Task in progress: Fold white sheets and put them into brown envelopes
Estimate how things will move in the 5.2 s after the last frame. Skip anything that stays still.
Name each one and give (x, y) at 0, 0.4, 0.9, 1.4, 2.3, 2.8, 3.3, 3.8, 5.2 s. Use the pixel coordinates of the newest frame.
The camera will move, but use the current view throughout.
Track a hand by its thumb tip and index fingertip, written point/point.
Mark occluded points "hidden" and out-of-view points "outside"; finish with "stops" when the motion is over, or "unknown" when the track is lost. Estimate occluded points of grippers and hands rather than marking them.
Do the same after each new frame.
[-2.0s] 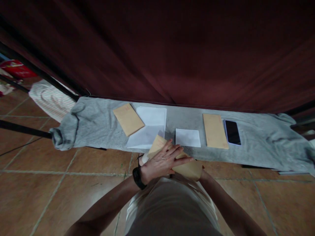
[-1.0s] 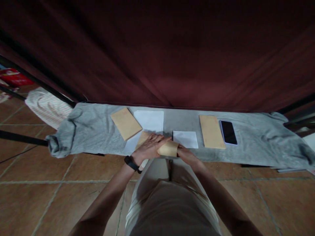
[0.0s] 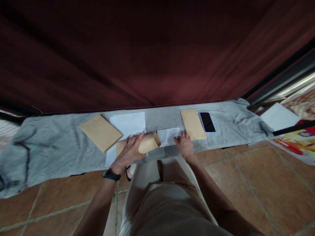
brown envelope: (138, 146) (138, 144) (138, 145) (138, 145) (137, 146) (138, 148) (138, 148) (144, 147) (147, 145)
folded white sheet: (169, 136) (169, 136) (170, 136) (176, 137) (169, 140) (166, 142) (165, 143) (163, 142) (167, 142)
left hand: (145, 154)/(144, 133) (144, 154)/(143, 133) (145, 154)/(143, 133) (144, 154)/(144, 134) (144, 154)/(145, 135) (145, 157)/(145, 136) (147, 158)/(147, 136) (151, 157)/(153, 135) (154, 155)/(158, 136)
right hand: (175, 138)/(181, 132) (175, 138)/(181, 133) (178, 138)/(178, 137) (185, 138)/(184, 141) (177, 141)/(178, 145) (171, 140)/(172, 147) (170, 142)/(172, 148) (163, 146)/(163, 152) (164, 147)/(164, 152)

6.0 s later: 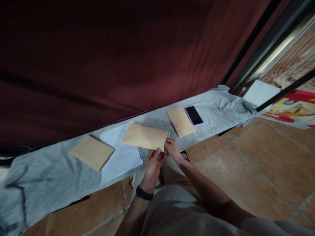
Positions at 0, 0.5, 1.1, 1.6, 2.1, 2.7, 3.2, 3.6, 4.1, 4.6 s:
brown envelope: (146, 137) (150, 134) (153, 132) (152, 132) (150, 132) (150, 131) (151, 131) (151, 132) (151, 132) (154, 133)
left hand: (162, 149)/(159, 149) (162, 144)/(159, 144) (158, 144)/(154, 142) (152, 146)/(148, 139) (157, 148)/(152, 140) (156, 148)/(156, 143) (156, 150)/(158, 147) (158, 150)/(158, 145) (152, 147)/(151, 140) unknown
right hand: (162, 141)/(163, 146) (163, 139)/(163, 143) (164, 141)/(165, 144) (168, 143)/(166, 144) (167, 141)/(163, 136) (165, 141)/(162, 138) (165, 142)/(160, 139) (165, 143)/(161, 140) (164, 147)/(160, 142) (165, 152)/(160, 144)

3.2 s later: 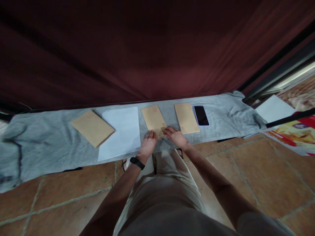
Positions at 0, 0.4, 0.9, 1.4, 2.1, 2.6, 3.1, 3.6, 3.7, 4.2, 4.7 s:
left hand: (156, 140)/(159, 138) (158, 140)/(159, 136) (153, 137)/(153, 130) unknown
right hand: (166, 135)/(162, 131) (166, 136)/(163, 132) (165, 139)/(162, 134) (164, 144)/(161, 136) (165, 143)/(162, 138) (165, 144)/(161, 137) (167, 141)/(164, 138) (168, 137)/(166, 137) (168, 137)/(166, 137) (168, 137)/(165, 136) (157, 149)/(156, 138)

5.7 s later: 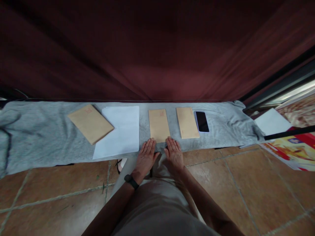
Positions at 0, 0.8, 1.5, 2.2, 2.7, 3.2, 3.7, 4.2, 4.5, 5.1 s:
brown envelope: (159, 125) (159, 125) (159, 125) (160, 124) (164, 120) (161, 124) (158, 122) stops
left hand: (158, 153)/(156, 142) (160, 151)/(161, 140) (157, 150)/(154, 141) (159, 140)/(158, 133) (164, 141)/(163, 140) (158, 139)/(157, 136) (155, 136)/(152, 133) (151, 136)/(150, 132) (150, 138)/(150, 132) (159, 146)/(159, 139)
right hand: (166, 149)/(166, 140) (161, 149)/(161, 139) (168, 149)/(168, 139) (167, 145)/(167, 136) (167, 140)/(166, 144) (164, 141)/(164, 142) (164, 145)/(162, 138) (159, 145)/(158, 137) (159, 145)/(158, 137) (162, 145)/(159, 137)

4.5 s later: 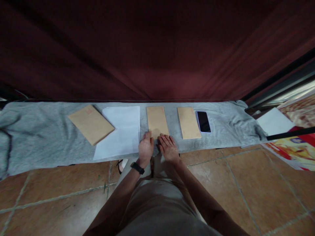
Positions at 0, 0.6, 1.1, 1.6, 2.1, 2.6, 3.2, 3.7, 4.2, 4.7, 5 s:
left hand: (151, 139)/(151, 133) (160, 147)/(160, 139) (161, 148)/(162, 140) (159, 148)/(160, 139) (160, 148)/(160, 140) (160, 147)/(161, 138) (159, 148)/(157, 139) (159, 148)/(157, 139) (160, 149)/(157, 139) (161, 148)/(161, 139) (159, 148)/(161, 140)
right hand: (160, 146)/(159, 138) (163, 146)/(161, 138) (168, 146)/(166, 137) (163, 145)/(161, 137) (167, 145)/(165, 136) (163, 144)/(162, 137) (167, 144)/(165, 136) (163, 144)/(162, 136) (166, 144)/(165, 136) (167, 144)/(166, 136) (161, 145)/(160, 137)

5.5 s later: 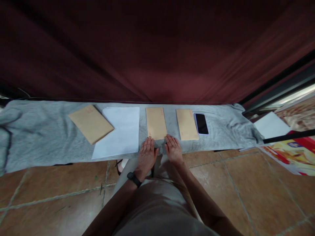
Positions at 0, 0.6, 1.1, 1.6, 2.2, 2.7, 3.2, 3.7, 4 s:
brown envelope: (157, 123) (156, 123) (157, 122) (155, 123) (160, 124) (150, 125) (157, 124) stops
left hand: (157, 149)/(153, 140) (153, 145)/(154, 139) (153, 144)/(154, 137) (154, 140)/(154, 139) (159, 142)/(158, 141) (161, 140)/(160, 135) (156, 142)/(154, 134) stops
right hand: (166, 145)/(165, 137) (167, 136)/(166, 135) (163, 135)/(166, 136) (165, 139)/(166, 138) (165, 138)/(163, 142) (163, 144)/(158, 135) (167, 140)/(169, 133) (162, 139)/(164, 137) (161, 139)/(164, 136)

